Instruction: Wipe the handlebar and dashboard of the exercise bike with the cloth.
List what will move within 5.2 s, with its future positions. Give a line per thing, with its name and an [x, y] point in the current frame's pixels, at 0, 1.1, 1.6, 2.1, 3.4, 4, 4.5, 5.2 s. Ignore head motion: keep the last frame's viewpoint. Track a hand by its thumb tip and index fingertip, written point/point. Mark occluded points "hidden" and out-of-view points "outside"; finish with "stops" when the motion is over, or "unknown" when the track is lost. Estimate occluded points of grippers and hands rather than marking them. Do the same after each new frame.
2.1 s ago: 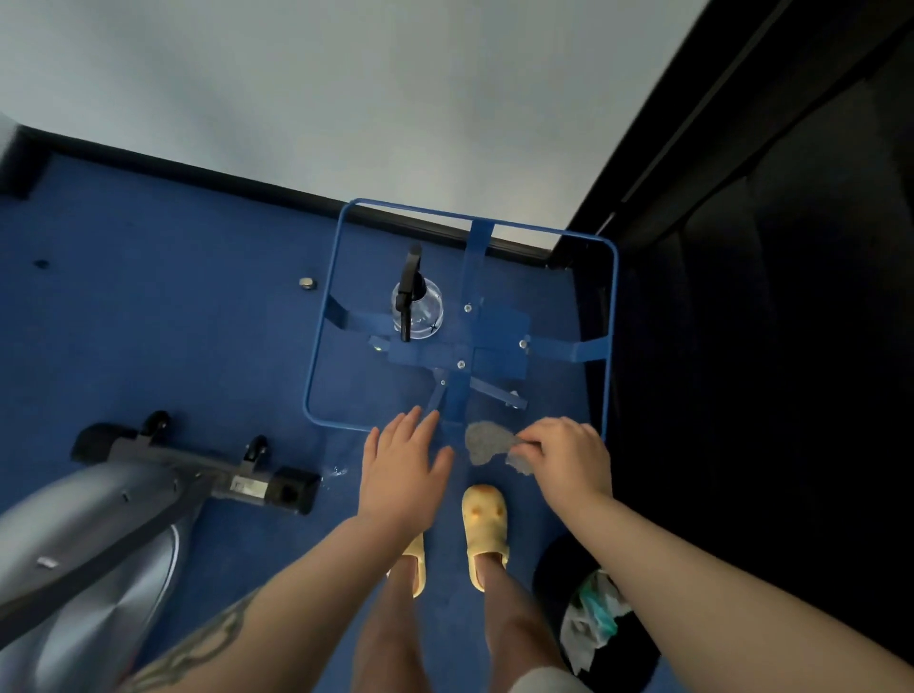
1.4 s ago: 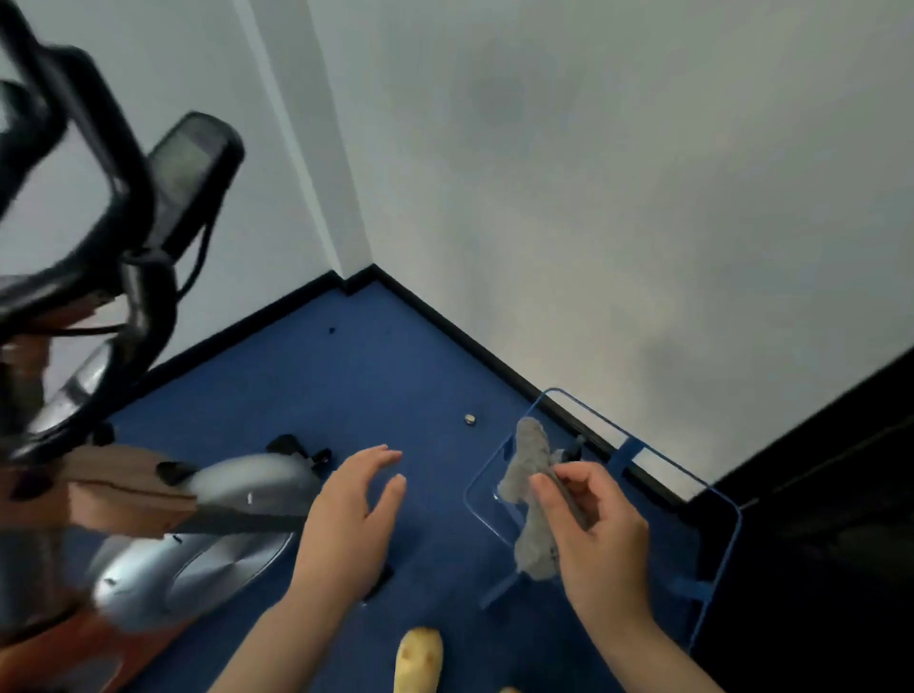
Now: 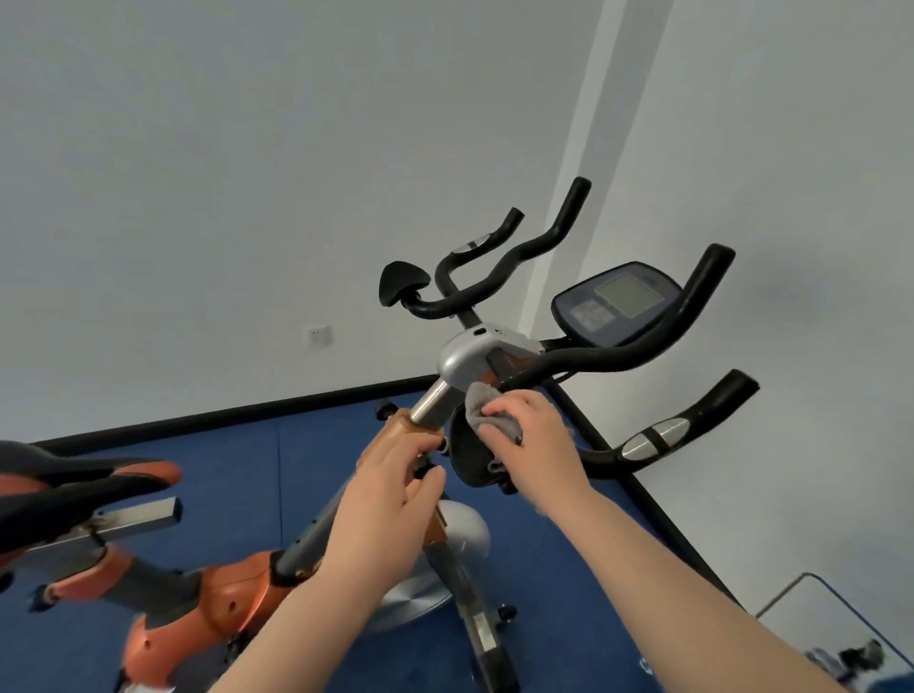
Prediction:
gray cloth: [490, 413] [489, 416] [496, 431] [482, 457] [561, 421] [550, 417] [553, 419] [644, 416]
left hand: [441, 468]/[451, 441] [442, 418]/[456, 405] [435, 413]/[452, 408] [457, 419]/[463, 403] [516, 400]/[520, 398] [512, 399]/[517, 396] [512, 397]/[516, 395] [588, 402]/[595, 397]
right hand: [480, 427]/[483, 414] [484, 418]/[488, 406] [443, 461]/[439, 456] [486, 468]/[473, 459] [557, 438]/[562, 427] [534, 416]/[545, 410] [549, 438]/[558, 423] [656, 413]/[654, 423]

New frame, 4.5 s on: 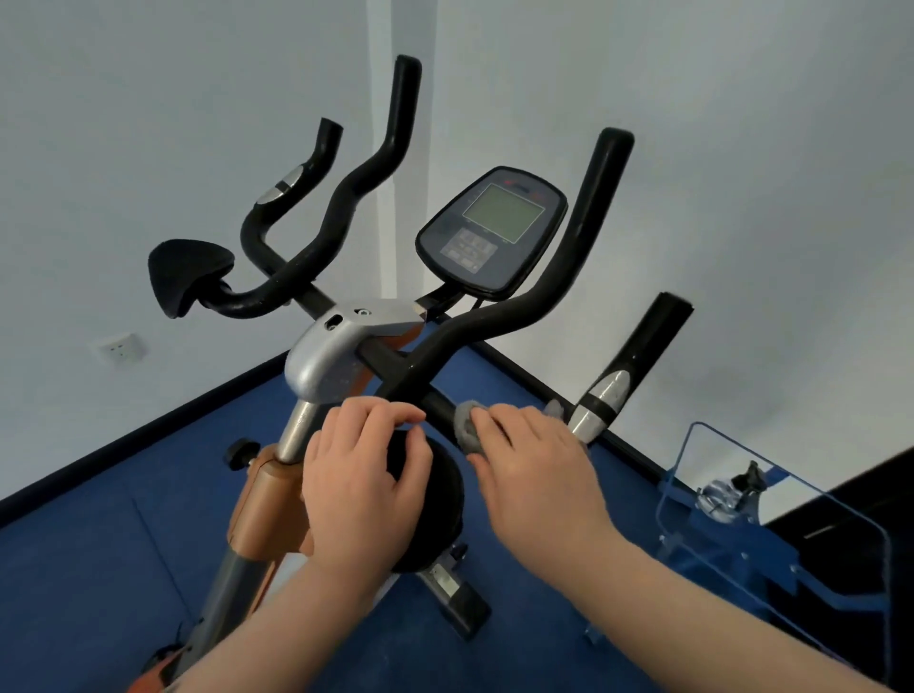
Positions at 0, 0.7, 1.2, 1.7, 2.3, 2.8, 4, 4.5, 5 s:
gray cloth: [474, 426] [579, 387] [601, 377] [682, 297] [589, 414] [438, 410] [427, 388] [428, 366] [390, 361]
left hand: [412, 423]/[417, 416] [512, 393]/[520, 383] [507, 395]/[520, 390] [510, 396]/[519, 391] [419, 419]/[426, 426] [383, 418]/[388, 442] [377, 446]/[362, 458] [378, 449]/[370, 480] [378, 450]/[366, 482]
right hand: [476, 453]/[479, 423] [594, 377]/[590, 384] [602, 362]/[610, 361] [721, 299]/[681, 296] [488, 415]/[505, 445] [427, 419]/[442, 396] [414, 360]/[415, 346] [433, 366]/[405, 347] [390, 369]/[381, 364]

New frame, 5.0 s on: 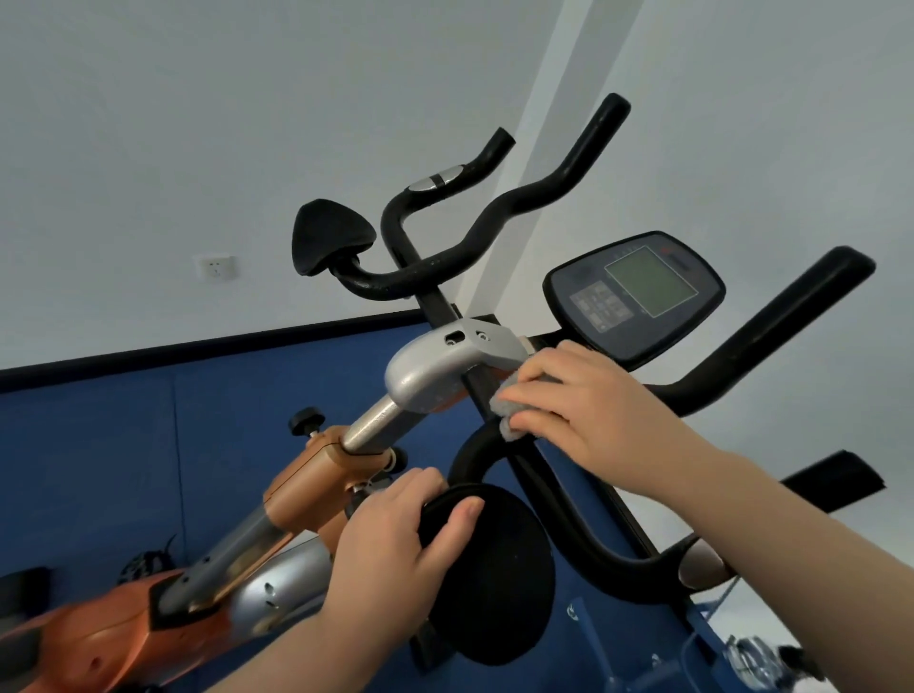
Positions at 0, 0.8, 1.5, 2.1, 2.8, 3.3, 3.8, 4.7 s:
gray cloth: [508, 406] [613, 396] [625, 395] [741, 347] [808, 336] [718, 379] [733, 435] [672, 415]
left hand: [475, 503]/[445, 526] [538, 422]/[541, 396] [602, 380]/[607, 380] [643, 376]/[629, 388] [643, 377]/[625, 391] [639, 381]/[618, 396] [639, 379]/[615, 398] [578, 399]/[595, 357]
right hand: [509, 416]/[496, 403] [619, 414]/[604, 396] [626, 429]/[612, 386] [724, 356]/[735, 348] [874, 295]/[867, 243] [749, 373]/[757, 338] [768, 367]/[750, 342] [686, 378]/[680, 368]

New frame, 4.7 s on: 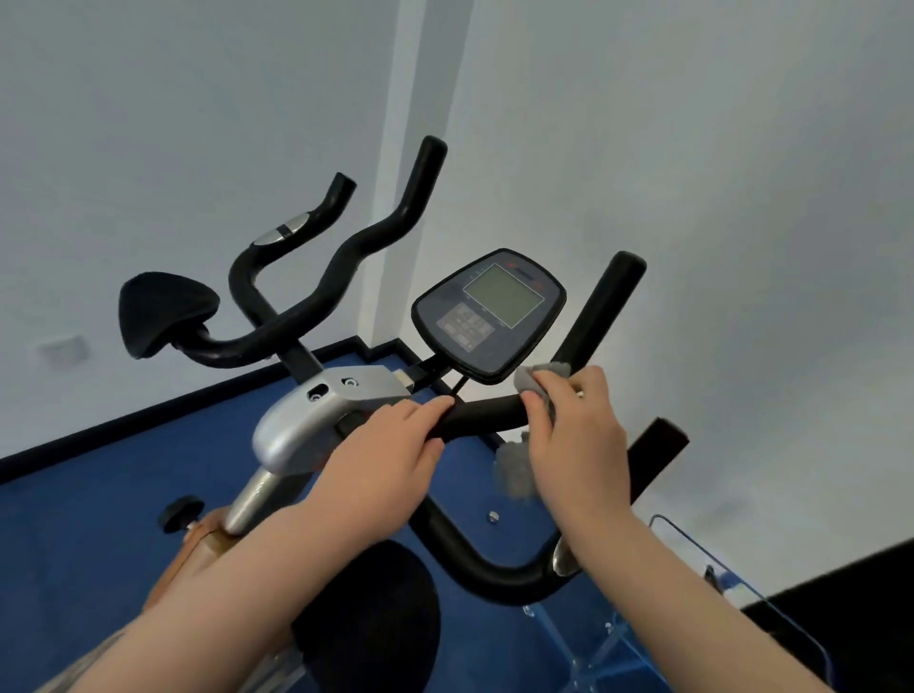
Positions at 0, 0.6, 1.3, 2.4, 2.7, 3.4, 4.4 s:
gray cloth: [526, 421] [464, 473] [370, 452] [379, 430] [363, 438] [357, 439] [394, 417]
left hand: [443, 427]/[454, 382] [367, 486]/[383, 453] [330, 501]/[356, 487] [341, 509]/[354, 504] [344, 509]/[355, 502] [339, 514]/[353, 504] [335, 517]/[349, 507]
right hand: [529, 386]/[526, 377] [452, 405]/[453, 423] [366, 466]/[352, 458] [358, 440]/[362, 431] [340, 453]/[354, 440] [328, 465]/[338, 451] [365, 413]/[370, 411]

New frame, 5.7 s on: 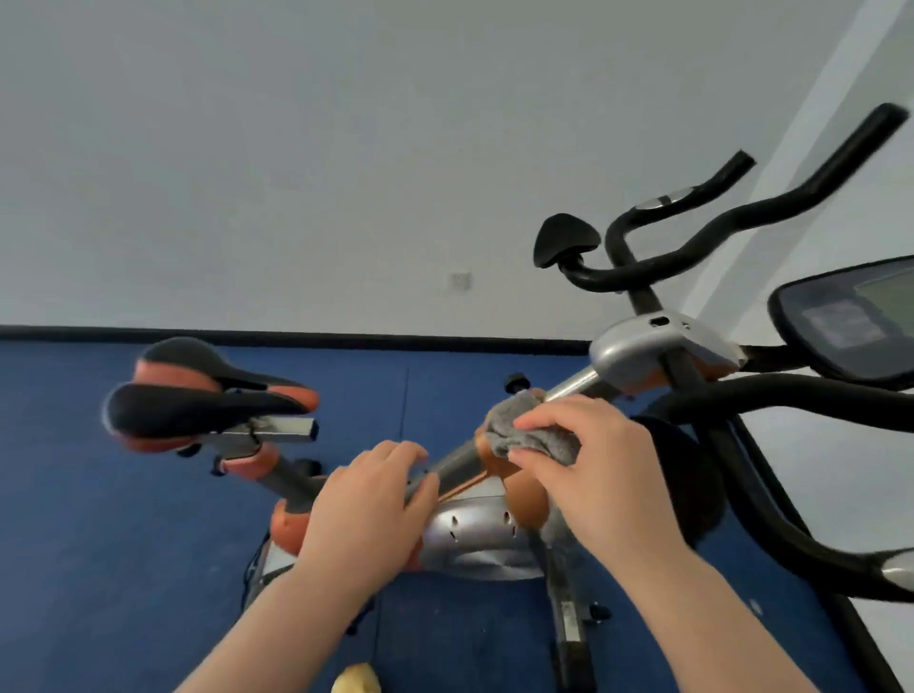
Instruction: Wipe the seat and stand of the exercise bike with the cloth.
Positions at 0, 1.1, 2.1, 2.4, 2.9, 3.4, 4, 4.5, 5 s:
gray cloth: [528, 436] outside outside [29, 265] [185, 238] [292, 195] [365, 188] [543, 205] [565, 214]
left hand: [434, 465]/[431, 448] outside outside outside/[9, 247] [170, 207]/[190, 210] [292, 182]/[307, 186] [385, 174]/[396, 177] [526, 185]/[542, 186] [574, 204]/[576, 213]
right hand: [509, 456]/[515, 425] outside outside [23, 267]/[29, 259] [185, 235]/[191, 230] [296, 192]/[301, 188] [371, 187]/[377, 180] [541, 203]/[558, 197] [562, 212]/[580, 206]

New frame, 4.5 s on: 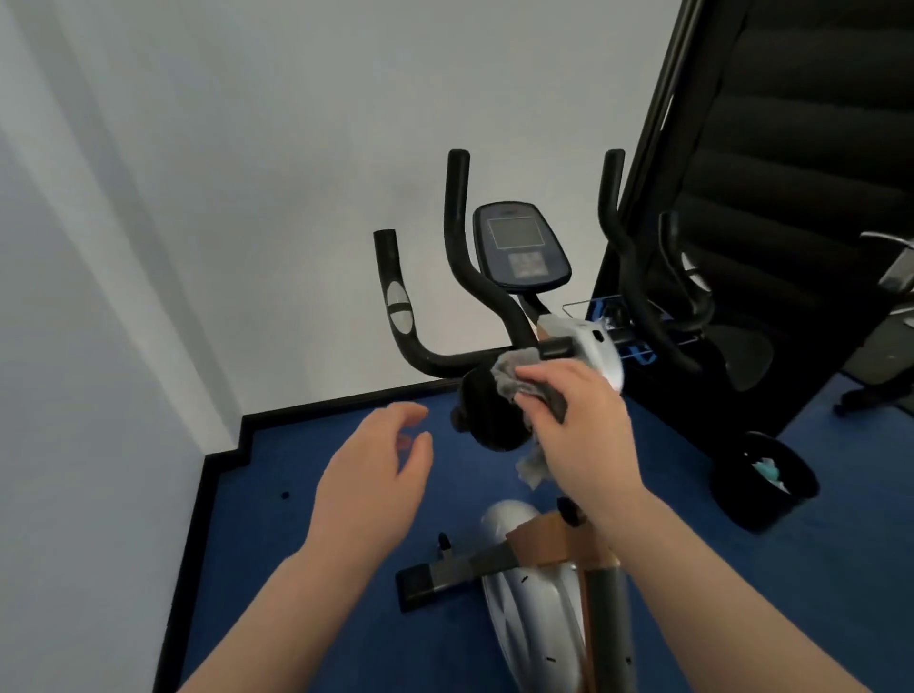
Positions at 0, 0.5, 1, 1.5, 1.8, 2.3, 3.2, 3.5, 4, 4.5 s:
gray cloth: [526, 391] [490, 384] [481, 385] [501, 387] [516, 388] [534, 406] [522, 392] [518, 388] [542, 369] [536, 351]
left hand: [425, 433]/[431, 408] [451, 378]/[473, 375] [450, 374]/[476, 369] [459, 374]/[480, 373] [458, 374]/[482, 373] [455, 375]/[480, 375] [455, 377]/[482, 372] [458, 372]/[486, 370] [487, 339]/[496, 325] [483, 348]/[496, 336]
right hand: [521, 395]/[517, 371] [484, 387]/[477, 365] [474, 399]/[474, 377] [504, 413]/[491, 398] [509, 358]/[502, 341] [536, 404]/[544, 383] [473, 371]/[468, 363] [537, 415]/[518, 394] [535, 375]/[539, 361] [528, 355]/[532, 345]

